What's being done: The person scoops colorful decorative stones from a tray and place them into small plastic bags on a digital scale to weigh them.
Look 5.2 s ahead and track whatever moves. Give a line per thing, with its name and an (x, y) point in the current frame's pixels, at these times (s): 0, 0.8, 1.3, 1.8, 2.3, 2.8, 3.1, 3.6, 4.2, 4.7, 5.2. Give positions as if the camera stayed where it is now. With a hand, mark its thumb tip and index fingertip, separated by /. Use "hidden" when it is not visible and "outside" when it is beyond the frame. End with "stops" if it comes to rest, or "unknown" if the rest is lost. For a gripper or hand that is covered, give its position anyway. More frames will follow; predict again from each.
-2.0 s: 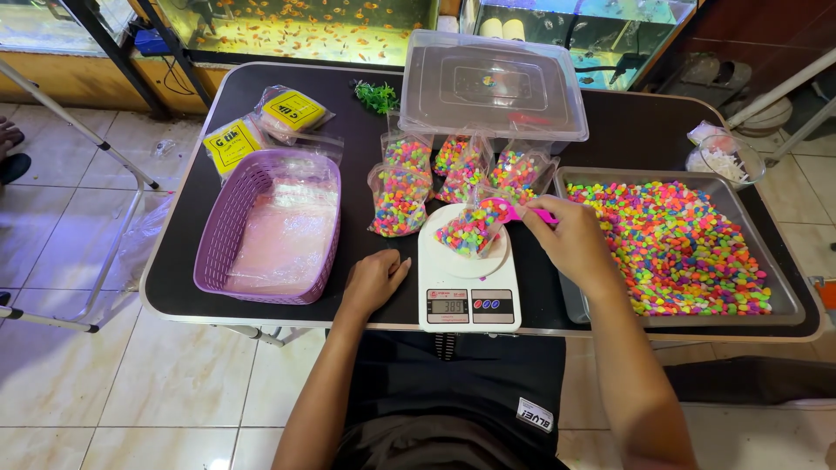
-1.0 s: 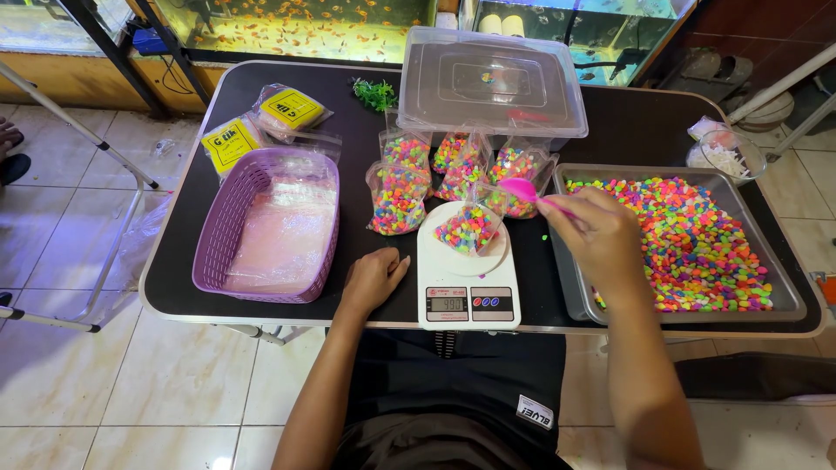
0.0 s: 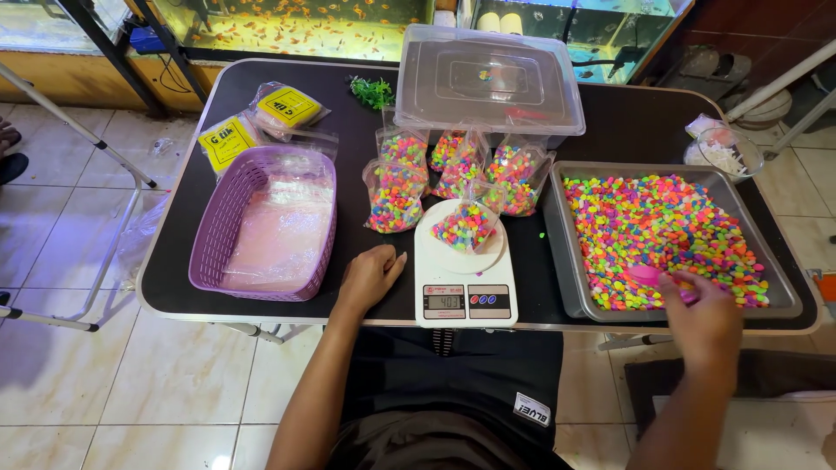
pink plastic scoop: (656, 282) (637, 274) stops
clear bag full of colorful stones: (466, 223) (466, 223) (471, 225) (480, 218) (473, 179) (525, 206) (535, 232) (537, 234) (532, 243) stops
left hand: (404, 257)/(382, 271) (403, 256)/(388, 265) (450, 228)/(475, 212) (446, 212)/(444, 200) (433, 178)/(426, 164) (490, 180)/(489, 171) (524, 185)/(522, 190) (532, 183)/(538, 193) (525, 204)/(537, 187) (471, 241)/(473, 233) (391, 224)/(391, 216)
right hand: (661, 278)/(676, 276) (532, 278)/(525, 246) (507, 243)/(492, 223) (520, 223)/(524, 220) (517, 185)/(520, 177) (563, 218)/(570, 224) (558, 247)/(573, 260) (556, 252)/(559, 258) (543, 254)/(557, 240) (525, 273)/(522, 263) (528, 277)/(524, 269)

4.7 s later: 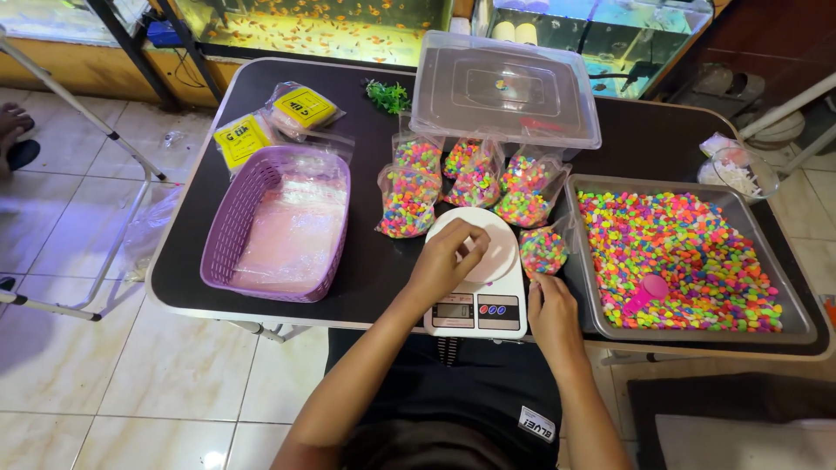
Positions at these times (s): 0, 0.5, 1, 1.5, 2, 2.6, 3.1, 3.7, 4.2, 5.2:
small clear zip bag: hidden hidden (281, 243) (281, 239) (294, 232) (462, 349) (481, 345) (497, 326) (493, 324) (479, 277)
left hand: (483, 250)/(486, 242) (406, 230)/(406, 222) (280, 233)/(260, 233) (260, 220)/(250, 211) (299, 204)/(287, 211) (448, 322)/(432, 324) (473, 335)/(476, 310) (467, 345)/(463, 346) (476, 367)/(476, 376) (450, 323)/(475, 313)
right hand: (534, 284)/(532, 274) (538, 288)/(534, 280) (583, 281)/(579, 274) (593, 271)/(596, 260) (601, 277)/(604, 266) (486, 318)/(482, 320) (494, 326)/(494, 329) (527, 337)/(527, 309) (526, 301)/(526, 295) (561, 314)/(567, 288)

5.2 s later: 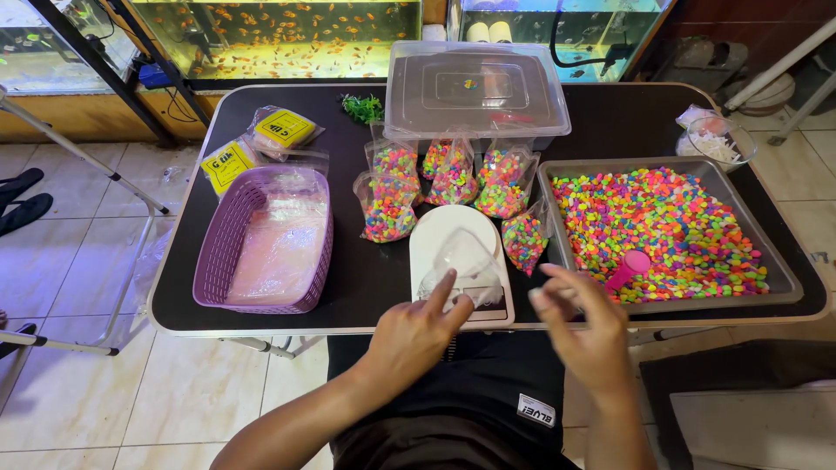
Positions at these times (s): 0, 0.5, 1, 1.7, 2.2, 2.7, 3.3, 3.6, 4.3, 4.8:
pink plastic scoop: (630, 269) (629, 268) (634, 271) (645, 235) (658, 253) (649, 216) (626, 223) (626, 222) (626, 218) (639, 205)
small clear zip bag: (461, 272) (456, 251) (456, 246) (454, 238) (455, 231) (463, 226) stops
left hand: (437, 320)/(460, 306) (419, 294)/(447, 283) (422, 284)/(443, 277) (450, 257)/(449, 258) (450, 256)/(447, 253) (440, 251)/(448, 255) (437, 248)/(447, 251) (440, 249)/(448, 252) stops
right hand: (539, 298)/(543, 272) (638, 289)/(615, 277) (642, 290)/(626, 283) (650, 232)/(666, 217) (666, 255)/(671, 247) (655, 217)/(659, 222) (631, 225)/(627, 225) (632, 224)/(625, 222) (633, 217)/(630, 216) (649, 205)/(638, 219)

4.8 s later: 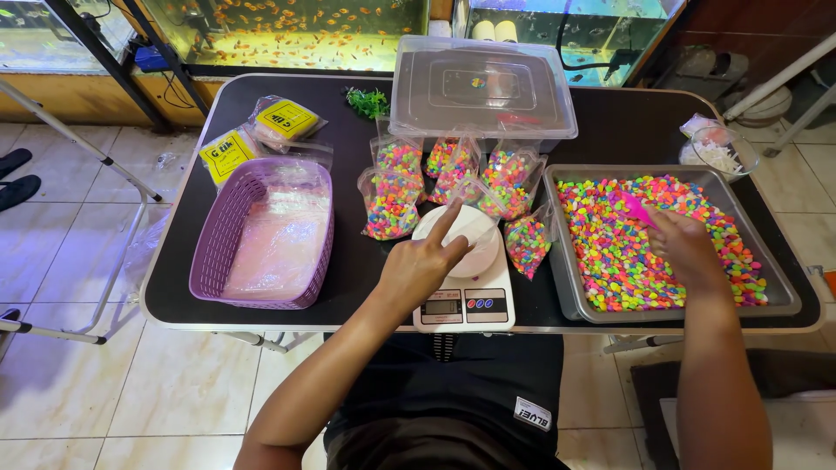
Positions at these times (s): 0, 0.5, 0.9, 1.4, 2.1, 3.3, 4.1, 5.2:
pink plastic scoop: (641, 211) (601, 198) (516, 207) (494, 216) (493, 217) (506, 211) (526, 209) (528, 209)
left hand: (445, 244)/(451, 250) (460, 245)/(451, 250) (471, 245)/(455, 249) (472, 243)/(455, 248) (466, 240)/(455, 244) (483, 298)/(479, 291) (493, 312)/(474, 282) (486, 303)/(478, 282)
right hand: (651, 212)/(639, 224) (620, 196)/(609, 188) (528, 202)/(518, 207) (498, 215)/(503, 215) (498, 215)/(497, 216) (513, 210)/(515, 211) (532, 207)/(533, 213) (534, 205)/(535, 213)

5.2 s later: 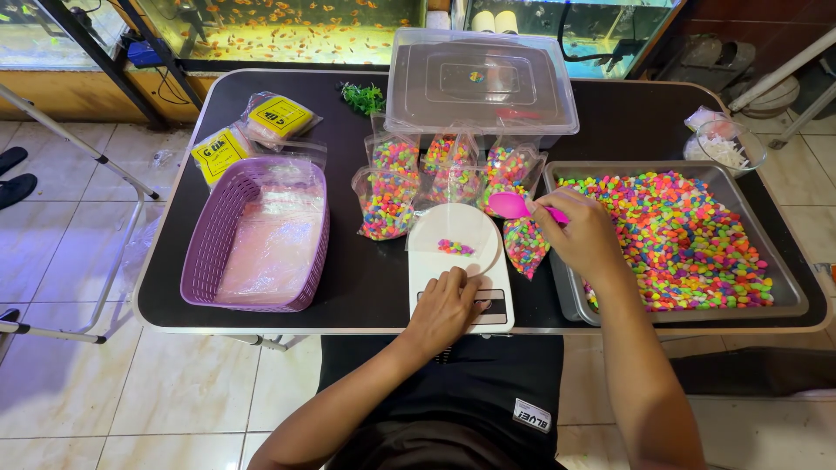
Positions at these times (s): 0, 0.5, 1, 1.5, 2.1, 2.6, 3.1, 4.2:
pink plastic scoop: (526, 208) (525, 209) (531, 210) (535, 209) (543, 208) (535, 189) (493, 179) (521, 199)
left hand: (484, 303)/(477, 282) (480, 291)/(474, 287) (479, 249)/(473, 249) (443, 166)/(439, 164) (432, 168)/(424, 149) (433, 172)/(428, 148) (449, 182)/(447, 164) (443, 230)/(446, 225)
right hand: (532, 204)/(534, 211) (532, 206)/(532, 214) (535, 206)/(535, 216) (542, 206)/(540, 215) (550, 210)/(546, 217) (541, 203)/(535, 202) (471, 195)/(488, 214) (498, 223)/(513, 219)

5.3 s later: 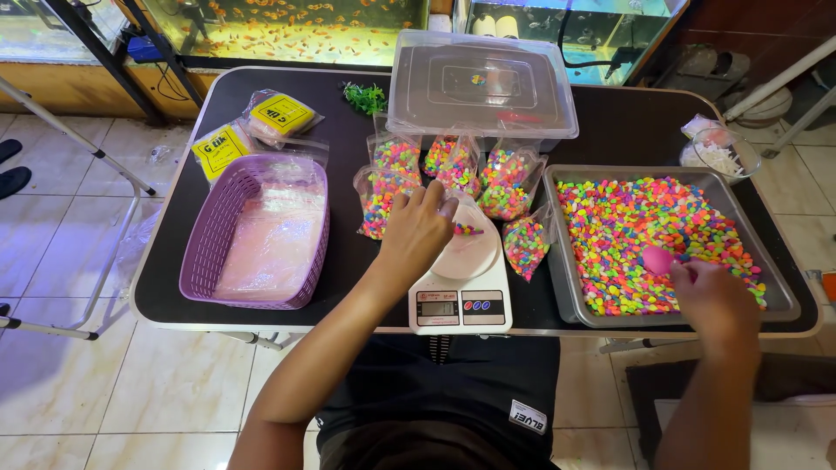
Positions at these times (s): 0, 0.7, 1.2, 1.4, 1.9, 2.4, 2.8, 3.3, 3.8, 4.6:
pink plastic scoop: (670, 266) (635, 255) (622, 246) (620, 242) (626, 243) (637, 226) (523, 217) (490, 215) (474, 211) (570, 224)
left hand: (440, 215)/(442, 209) (446, 222)/(454, 194) (450, 228)/(453, 193) (452, 228)/(453, 191) (451, 227)/(456, 192) (446, 226)/(459, 188) (452, 227)/(463, 190) (453, 229)/(461, 192) (451, 227)/(460, 190) (459, 233)/(470, 206)
right hand: (677, 267)/(683, 288) (637, 252)/(647, 282) (624, 244)/(642, 270) (620, 240)/(635, 271) (633, 235)/(624, 244) (647, 218)/(633, 239) (539, 217)/(524, 221) (491, 210)/(493, 216) (472, 218)/(479, 216) (575, 224)/(575, 222)

